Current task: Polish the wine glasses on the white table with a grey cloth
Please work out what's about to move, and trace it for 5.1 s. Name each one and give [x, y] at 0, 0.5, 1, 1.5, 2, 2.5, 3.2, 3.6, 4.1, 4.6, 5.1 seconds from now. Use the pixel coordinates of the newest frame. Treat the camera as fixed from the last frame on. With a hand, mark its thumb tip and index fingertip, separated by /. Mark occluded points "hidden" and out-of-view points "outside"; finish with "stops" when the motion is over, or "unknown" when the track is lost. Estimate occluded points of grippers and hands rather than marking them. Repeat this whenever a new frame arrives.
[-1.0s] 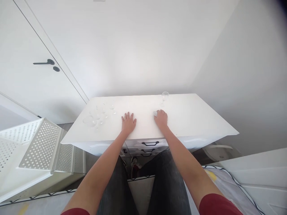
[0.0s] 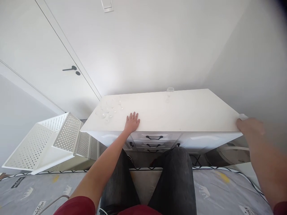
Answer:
grey cloth: [226, 116] [245, 118] [252, 125] [252, 126] [252, 125] [252, 126] [256, 125] stops
clear wine glass: [102, 115] [102, 115] [102, 115] [102, 115] [102, 115] [102, 115] [102, 115] [102, 115] [102, 115] [102, 115] [100, 124]
white table with drawers: [155, 111] [155, 111] [155, 111] [155, 111] [156, 114] [156, 115] [158, 117] [158, 118] [158, 117] [155, 117] [155, 117]
left hand: [139, 119]/[137, 113] [138, 119]/[136, 113] [136, 121]/[135, 115] [125, 121]/[128, 120] [85, 123]/[82, 124] [90, 120]/[82, 124] [88, 126]/[79, 129] [86, 130]/[75, 134] [86, 130]/[75, 133] [92, 136]/[90, 134] [90, 126]/[102, 124]

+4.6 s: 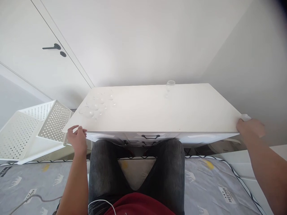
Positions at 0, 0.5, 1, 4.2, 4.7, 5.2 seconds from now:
grey cloth: [245, 118] [245, 118] [246, 117] [142, 89] stops
clear wine glass: [88, 113] [88, 114] [108, 109] [142, 84] stops
left hand: [81, 127]/[78, 125] [78, 116]/[91, 114] [103, 105]/[112, 104] [129, 87]/[140, 81] [125, 88]/[134, 83] [131, 87]/[137, 83]
right hand: [238, 121]/[248, 123] [238, 120]/[248, 123] [238, 120]/[248, 123] [145, 88]/[141, 90] [143, 90]/[141, 89] [142, 90]/[141, 89]

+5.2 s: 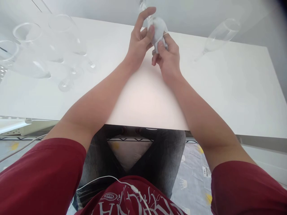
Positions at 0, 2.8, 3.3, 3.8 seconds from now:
grey cloth: [158, 32] [187, 25] [193, 29] hidden
clear wine glass: [154, 25] [170, 27] [177, 42] [165, 28]
left hand: [130, 22]/[147, 10] [164, 43]/[171, 12] [159, 32]/[168, 38] [165, 36]/[168, 43]
right hand: [159, 39]/[154, 35] [164, 31]/[156, 39] [198, 19]/[194, 8] unknown

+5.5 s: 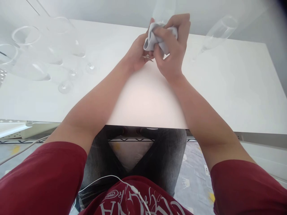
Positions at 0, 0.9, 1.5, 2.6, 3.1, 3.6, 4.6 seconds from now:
grey cloth: [158, 37] [159, 36] [159, 35] [171, 25] [164, 29] [162, 34] [160, 35]
right hand: [161, 40]/[154, 34] [163, 39]/[155, 29] [163, 37]/[156, 25] [176, 28]/[172, 11] [170, 30]/[169, 16] [165, 32]/[164, 20] [164, 33]/[160, 23]

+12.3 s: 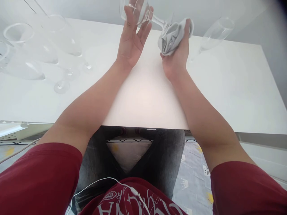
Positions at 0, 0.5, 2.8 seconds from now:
grey cloth: [173, 38] [163, 40] [156, 47]
clear wine glass: [143, 13] [147, 14] [148, 22]
left hand: [126, 8]/outside [127, 18]/outside [140, 9]/[158, 8]
right hand: [184, 22]/[174, 25] [177, 22]/[162, 32] [152, 43]/[150, 46]

